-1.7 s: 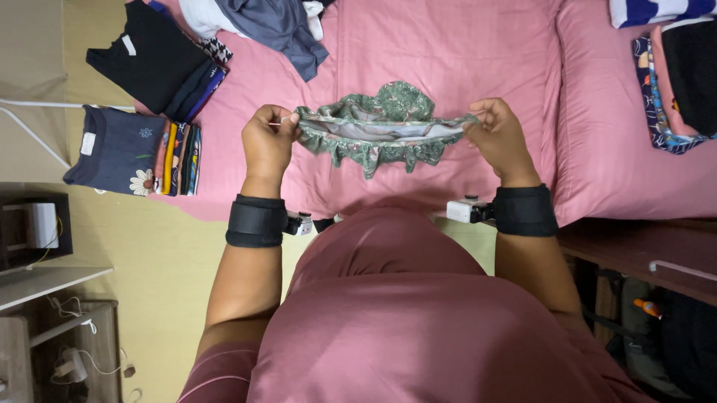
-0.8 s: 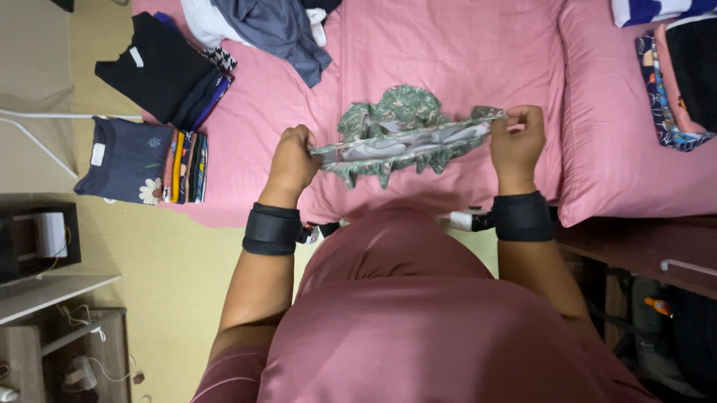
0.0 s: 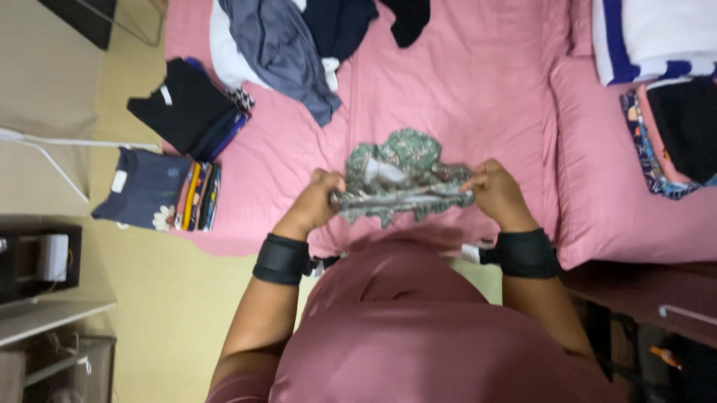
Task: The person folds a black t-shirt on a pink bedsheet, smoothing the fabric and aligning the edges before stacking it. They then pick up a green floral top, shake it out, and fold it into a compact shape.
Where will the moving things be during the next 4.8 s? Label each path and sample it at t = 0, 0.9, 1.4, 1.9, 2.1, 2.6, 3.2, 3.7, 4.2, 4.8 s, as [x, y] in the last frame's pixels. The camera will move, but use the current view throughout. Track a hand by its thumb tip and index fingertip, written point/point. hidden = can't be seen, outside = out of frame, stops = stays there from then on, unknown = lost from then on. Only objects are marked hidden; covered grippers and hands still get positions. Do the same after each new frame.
green floral top: [398, 181] [417, 174] [446, 138] [470, 9] [443, 51] [438, 127] [432, 160] [429, 166] [429, 157] [416, 149]
left hand: [338, 204]/[339, 187] [331, 166]/[339, 144] [335, 77]/[344, 61] outside/[350, 6] [361, 73]/[358, 74] [374, 183]/[370, 183] [367, 233]/[368, 230] [367, 179]/[365, 178] [374, 140]/[372, 135] [376, 164]/[373, 159]
right hand: [478, 190]/[469, 187] [506, 199]/[505, 167] [621, 102]/[611, 86] outside [545, 79]/[530, 66] [495, 192]/[496, 190] [493, 250]/[491, 247] [494, 192]/[492, 186] [487, 146]/[489, 142] [459, 166]/[462, 158]

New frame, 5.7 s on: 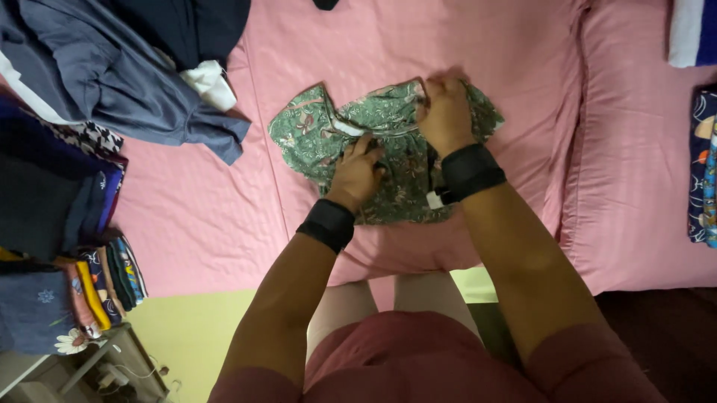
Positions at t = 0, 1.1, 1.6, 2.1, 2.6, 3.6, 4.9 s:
green floral top: [392, 154] [375, 146] [381, 147] [377, 154] [374, 155] [379, 151] [385, 184]
left hand: [380, 172]/[383, 150] [376, 171]/[375, 166] [361, 112]/[356, 92] [357, 110]/[346, 93] [331, 124]/[334, 103] [320, 205]/[315, 203] [323, 233]/[323, 226]
right hand: [417, 107]/[424, 84] [394, 110]/[391, 101] [396, 110]/[401, 113] [407, 103]/[409, 87] [423, 122]/[423, 116] [432, 205]/[438, 191] [439, 241]/[444, 245]

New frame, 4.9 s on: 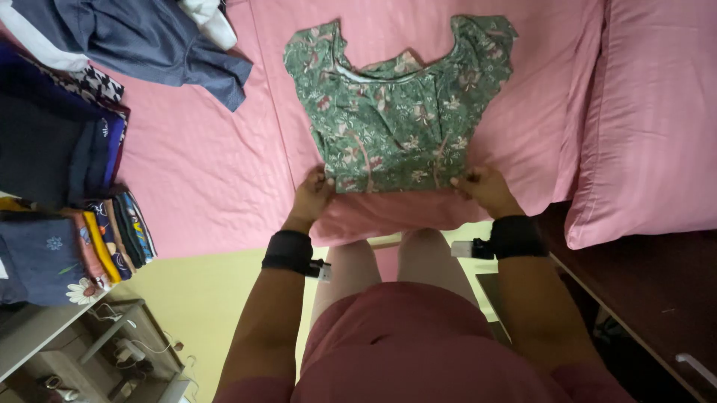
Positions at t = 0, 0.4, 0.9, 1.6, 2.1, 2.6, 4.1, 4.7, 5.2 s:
green floral top: [394, 123] [398, 122] [399, 122] [397, 125] [419, 174] [422, 197] [394, 270] [396, 233] [409, 186]
left hand: [331, 180]/[330, 174] [334, 180]/[334, 179] [345, 191]/[350, 149] [345, 181]/[351, 171] [354, 172]/[357, 153] [407, 230]/[411, 191] [357, 289]/[361, 258] [362, 264]/[366, 219] [374, 173]/[385, 145]
right hand: [454, 180]/[460, 184] [456, 178]/[466, 173] [452, 187]/[443, 151] [441, 177]/[436, 165] [482, 155]/[473, 151] [459, 212]/[450, 170] [453, 310]/[418, 289] [431, 305]/[429, 211] [435, 197]/[432, 161]

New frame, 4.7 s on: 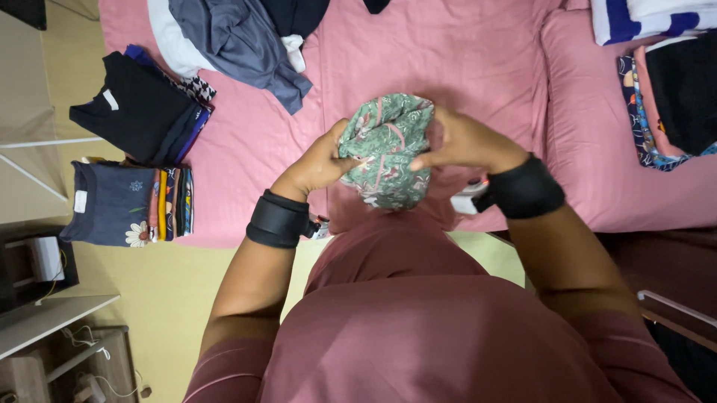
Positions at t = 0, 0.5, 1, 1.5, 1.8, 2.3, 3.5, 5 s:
green floral top: [388, 150] [398, 132] [392, 122] [387, 134] [387, 132] [385, 126] [386, 143] [349, 155]
left hand: [362, 162]/[368, 124] [374, 107]/[382, 93] [362, 176]/[375, 163] [369, 174]/[366, 173] [375, 173]/[367, 169] [371, 142]/[372, 136] [345, 167]/[346, 156] [342, 213]/[341, 197]
right hand: [410, 165]/[409, 106] [414, 117]/[413, 96] [429, 171]/[411, 157] [430, 166]/[423, 160] [422, 168]/[418, 163] [425, 155]/[423, 146] [439, 164]/[425, 163] [375, 162]/[357, 157]

